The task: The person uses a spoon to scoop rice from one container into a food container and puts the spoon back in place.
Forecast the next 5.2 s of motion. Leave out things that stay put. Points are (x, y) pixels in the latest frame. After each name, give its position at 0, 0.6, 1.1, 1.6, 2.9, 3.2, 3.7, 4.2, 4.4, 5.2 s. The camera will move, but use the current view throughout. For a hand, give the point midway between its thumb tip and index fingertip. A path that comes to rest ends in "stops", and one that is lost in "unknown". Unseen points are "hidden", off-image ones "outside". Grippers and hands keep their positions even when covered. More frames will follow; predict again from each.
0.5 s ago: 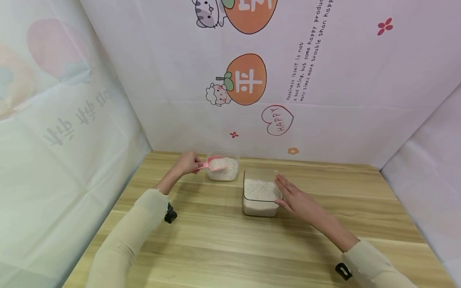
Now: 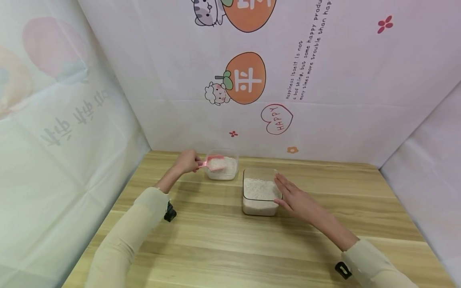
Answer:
pink plastic scoop: (214, 163) (215, 163) (216, 163) (215, 162) (217, 158) (217, 157) (216, 156) (218, 154) (220, 152) (240, 158)
left hand: (206, 166) (206, 165) (205, 165) (206, 163) (208, 158) (207, 157) (209, 156) (210, 156) (212, 156) (230, 159)

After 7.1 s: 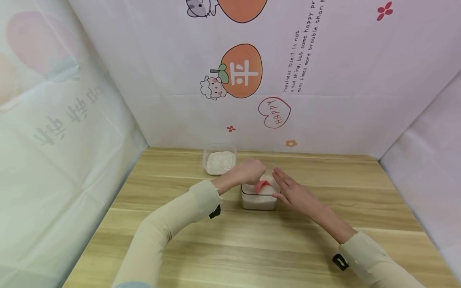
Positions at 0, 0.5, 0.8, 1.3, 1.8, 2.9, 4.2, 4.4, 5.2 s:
pink plastic scoop: (262, 186) (262, 185) (262, 184) (262, 184) (262, 182) (248, 173) (211, 159) (207, 158) (201, 152)
left hand: (262, 179) (255, 177) (255, 177) (251, 177) (248, 177) (234, 174) (199, 165) (196, 164) (196, 160)

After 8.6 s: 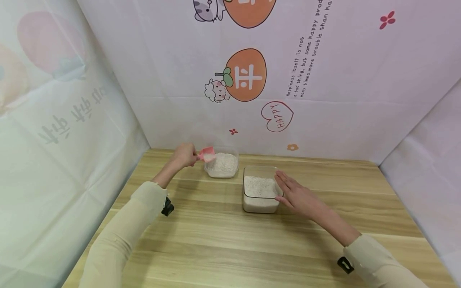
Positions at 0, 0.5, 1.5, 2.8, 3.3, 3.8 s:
pink plastic scoop: (207, 154) (208, 155) (208, 155) (250, 170) (256, 185) hidden
left hand: (202, 161) (203, 161) (202, 159) (239, 164) (253, 166) unknown

